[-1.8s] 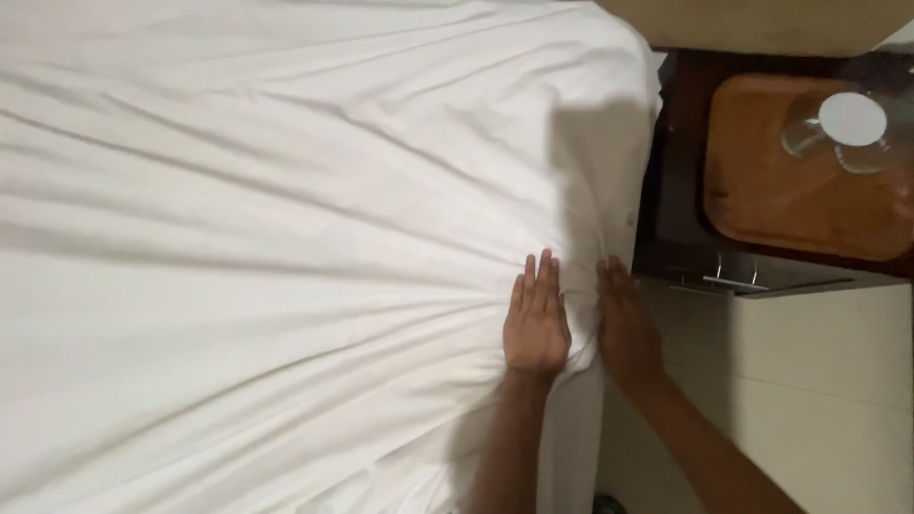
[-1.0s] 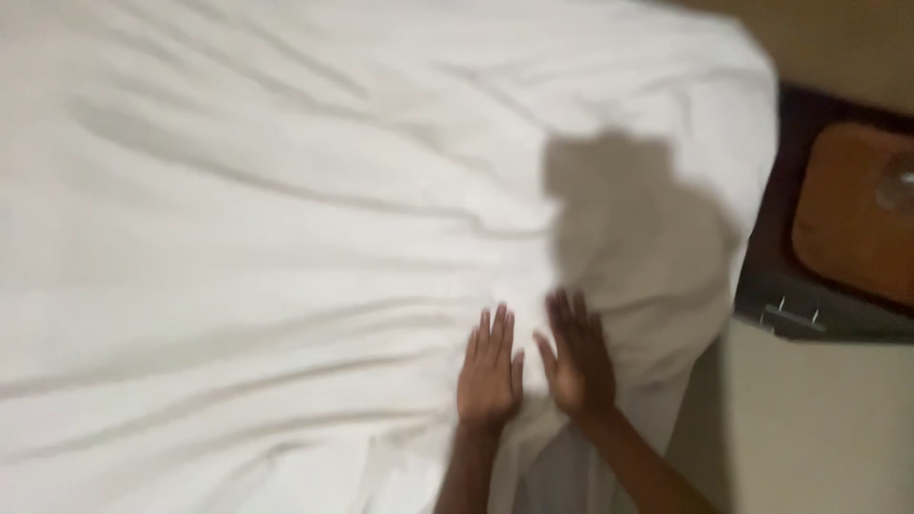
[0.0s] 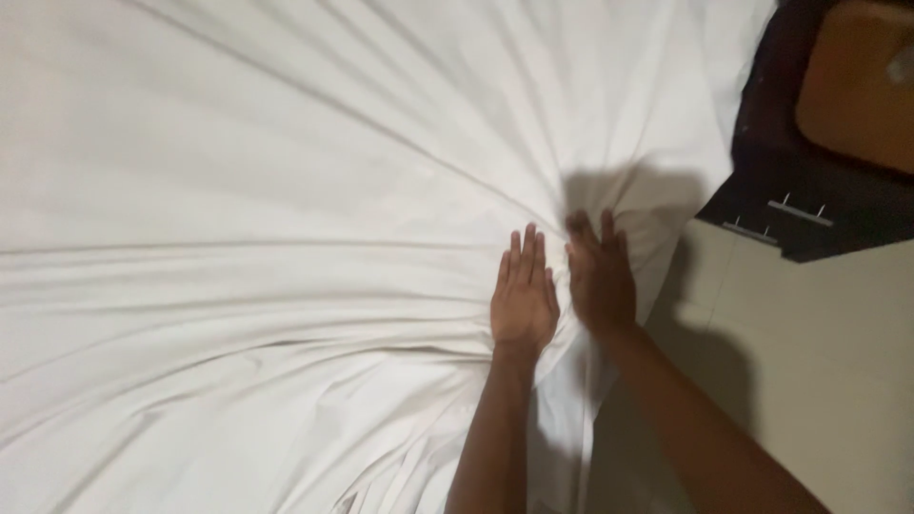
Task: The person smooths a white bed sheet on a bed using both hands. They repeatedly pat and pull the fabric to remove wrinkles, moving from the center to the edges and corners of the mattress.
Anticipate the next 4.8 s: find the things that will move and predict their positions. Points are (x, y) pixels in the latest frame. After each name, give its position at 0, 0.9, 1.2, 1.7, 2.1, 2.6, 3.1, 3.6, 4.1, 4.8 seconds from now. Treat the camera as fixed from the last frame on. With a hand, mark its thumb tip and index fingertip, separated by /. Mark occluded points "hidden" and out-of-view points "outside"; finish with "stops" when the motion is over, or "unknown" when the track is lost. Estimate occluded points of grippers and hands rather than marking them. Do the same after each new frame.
white bed sheet: (300, 228) (140, 356) (170, 354) (231, 345) (231, 355) (192, 411) (134, 461) (213, 402) (176, 490) outside
left hand: (549, 272)/(538, 234) (398, 428)/(371, 387) (418, 417)/(405, 375) (576, 477)/(571, 429) (595, 464)/(592, 418) outside/(438, 504) outside outside/(498, 488) outside/(440, 502) outside
right hand: (570, 251)/(571, 223) (402, 406)/(406, 357) (435, 388)/(431, 358) (614, 454)/(605, 411) (622, 433)/(621, 394) outside/(484, 469) outside outside/(516, 481) outside/(517, 475) outside

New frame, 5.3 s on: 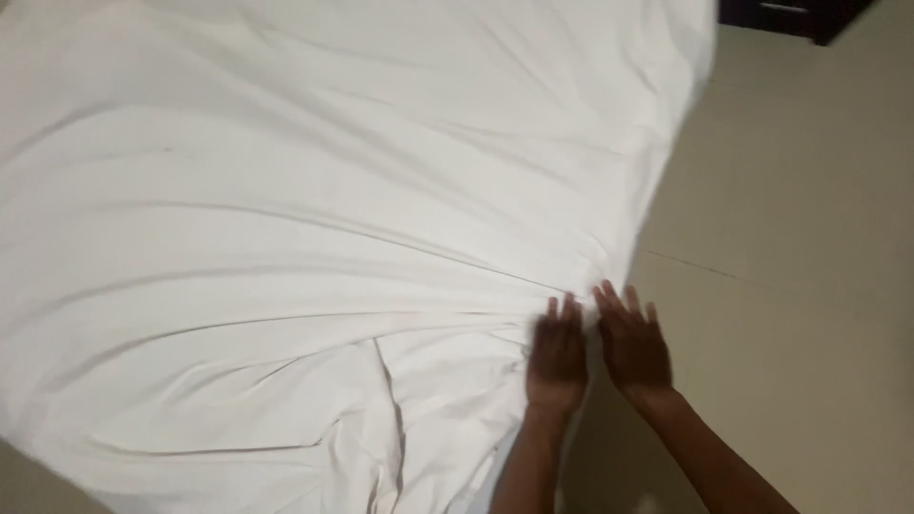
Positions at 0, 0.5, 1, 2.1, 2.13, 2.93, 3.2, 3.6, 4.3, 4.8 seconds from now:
white bed sheet: (314, 200) (322, 207) (262, 231) (325, 229) (323, 225) (308, 268) (325, 282) (372, 261) (361, 284) (361, 302)
left hand: (580, 349)/(577, 313) (460, 368)/(435, 332) (442, 401)/(440, 360) outside/(437, 469) (444, 513)/(437, 464) outside outside outside (434, 476)/(439, 440) outside
right hand: (602, 337)/(600, 301) (495, 349)/(508, 307) (470, 373)/(469, 340) (457, 509)/(488, 462) (456, 505)/(485, 460) outside outside outside outside/(588, 494) outside

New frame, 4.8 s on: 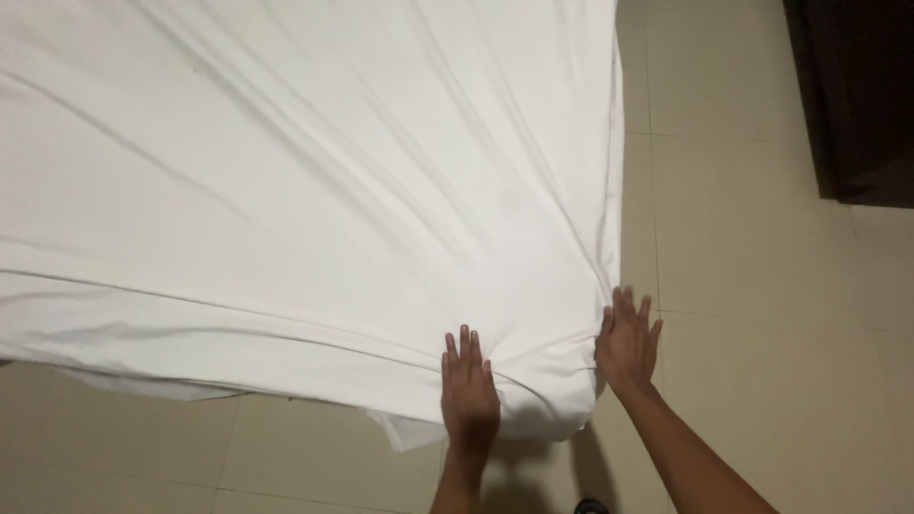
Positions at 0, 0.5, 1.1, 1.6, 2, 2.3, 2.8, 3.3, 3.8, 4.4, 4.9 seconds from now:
white bed sheet: (321, 164) (332, 187) (299, 158) (255, 153) (245, 129) (202, 159) (184, 170) (168, 179) outside outside outside
left hand: (485, 363)/(472, 334) (412, 316)/(394, 277) (398, 297)/(393, 272) (398, 325)/(391, 298) (390, 351)/(379, 318) (356, 420)/(346, 382) unknown
right hand: (608, 309)/(620, 290) (457, 316)/(480, 274) (470, 306)/(470, 281) (480, 314)/(474, 291) (476, 346)/(472, 318) (451, 413)/(445, 384) unknown

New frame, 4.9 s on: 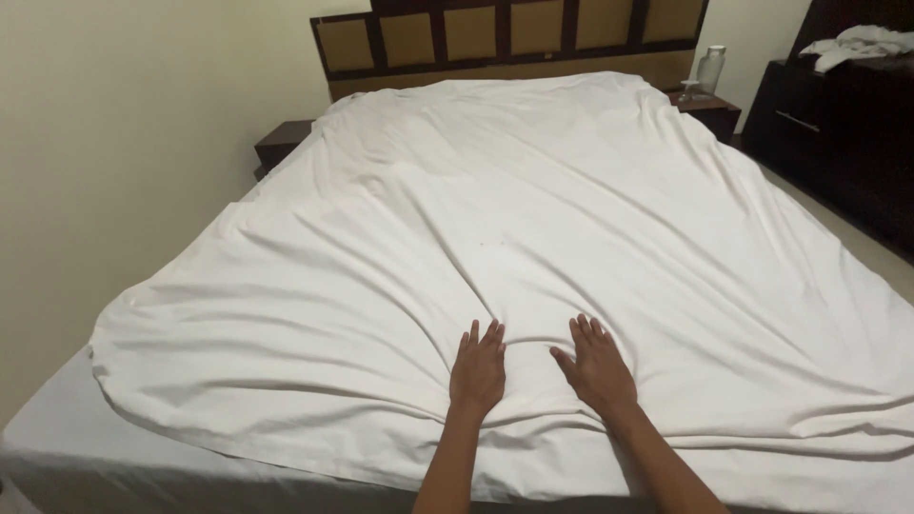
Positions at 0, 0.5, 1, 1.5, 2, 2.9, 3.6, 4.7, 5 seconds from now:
white bed sheet: (507, 250) (493, 251) (491, 251) (485, 243) (489, 251) (491, 246) (495, 252) (496, 255) (503, 236)
left hand: (502, 345)/(501, 326) (500, 358)/(497, 338) (492, 366)/(492, 345) (491, 361)/(488, 340) (462, 350)/(445, 326) (450, 354)/(444, 333) (498, 333)/(479, 300) (586, 303)/(587, 287) (588, 304)/(585, 285)
right hand: (555, 352)/(575, 320) (568, 352)/(567, 339) (562, 357)/(559, 347) (556, 352)/(555, 341) (534, 353)/(544, 319) (519, 349)/(519, 329) (579, 361)/(582, 334) (636, 296)/(631, 292) (639, 285)/(634, 274)

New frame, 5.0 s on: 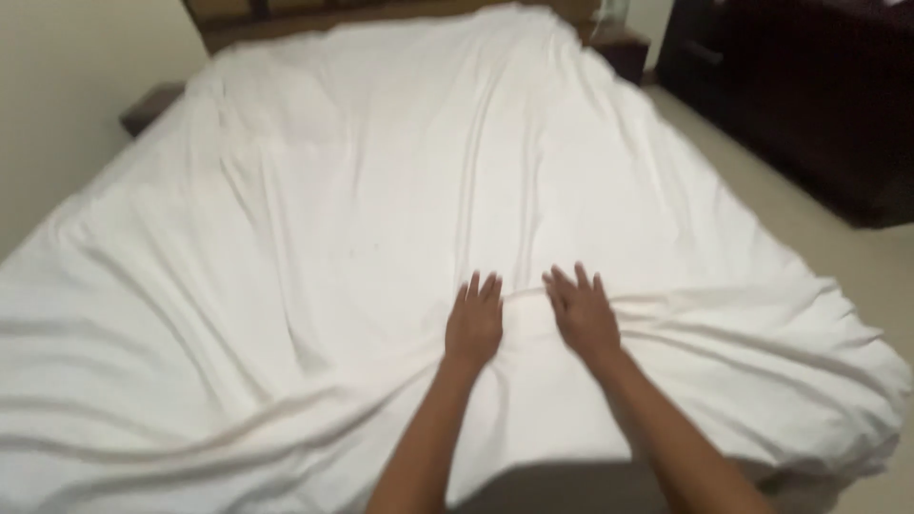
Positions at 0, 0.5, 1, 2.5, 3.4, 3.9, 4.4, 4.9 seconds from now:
white bed sheet: (414, 236) (397, 255) (403, 249) (409, 245) (409, 191) stops
left hand: (500, 317)/(497, 295) (532, 365)/(518, 328) (536, 389)/(536, 355) (409, 379)/(395, 345) (271, 352)/(258, 331) (77, 281)/(56, 266) outside outside
right hand: (551, 294)/(547, 279) (554, 364)/(574, 325) (576, 370)/(577, 349) (457, 374)/(482, 334) (493, 288)/(510, 256) (330, 213)/(358, 184) (300, 173)/(330, 147) (142, 189)/(190, 159)

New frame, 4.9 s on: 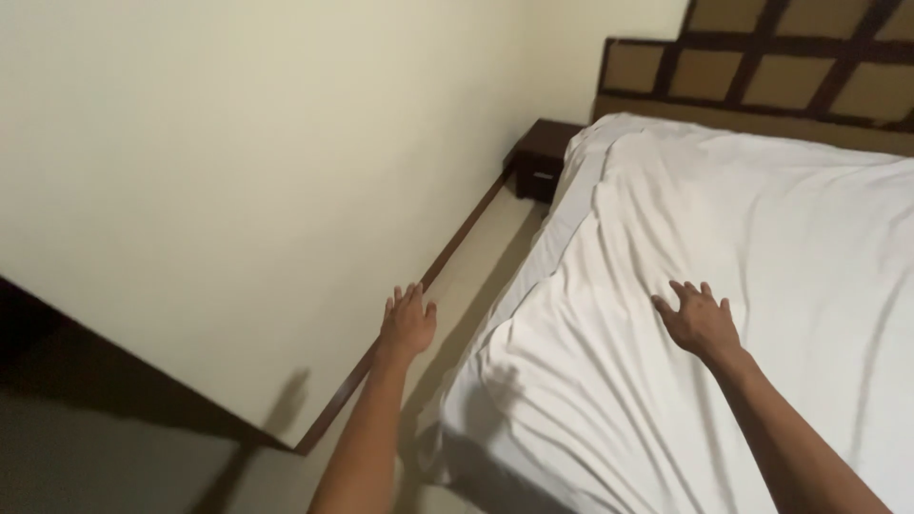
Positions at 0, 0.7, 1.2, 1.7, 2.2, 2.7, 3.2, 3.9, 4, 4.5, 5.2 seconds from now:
white bed sheet: (728, 307) (728, 307) (728, 307) (728, 307) (728, 307) (728, 307) (728, 307) (728, 307) (728, 307) (657, 352) (666, 391)
left hand: (432, 303)/(416, 283) (391, 245)/(383, 236) (448, 200)/(443, 192) (470, 188)/(466, 177) (483, 191)/(479, 183) (487, 199)/(485, 190) (493, 226)/(492, 215) (495, 303)/(493, 291) (500, 304)/(497, 291) (512, 296)/(514, 283) (618, 372)/(625, 356)
right hand: (655, 300)/(676, 282) (566, 260)/(586, 249) (539, 211)/(561, 202) (554, 202)/(575, 195) (560, 191)/(579, 184) (563, 200)/(583, 192) (578, 234)/(602, 226) (564, 324)/(590, 320) (552, 322)/(579, 317) (542, 295)/(552, 285) (639, 356)/(655, 354)

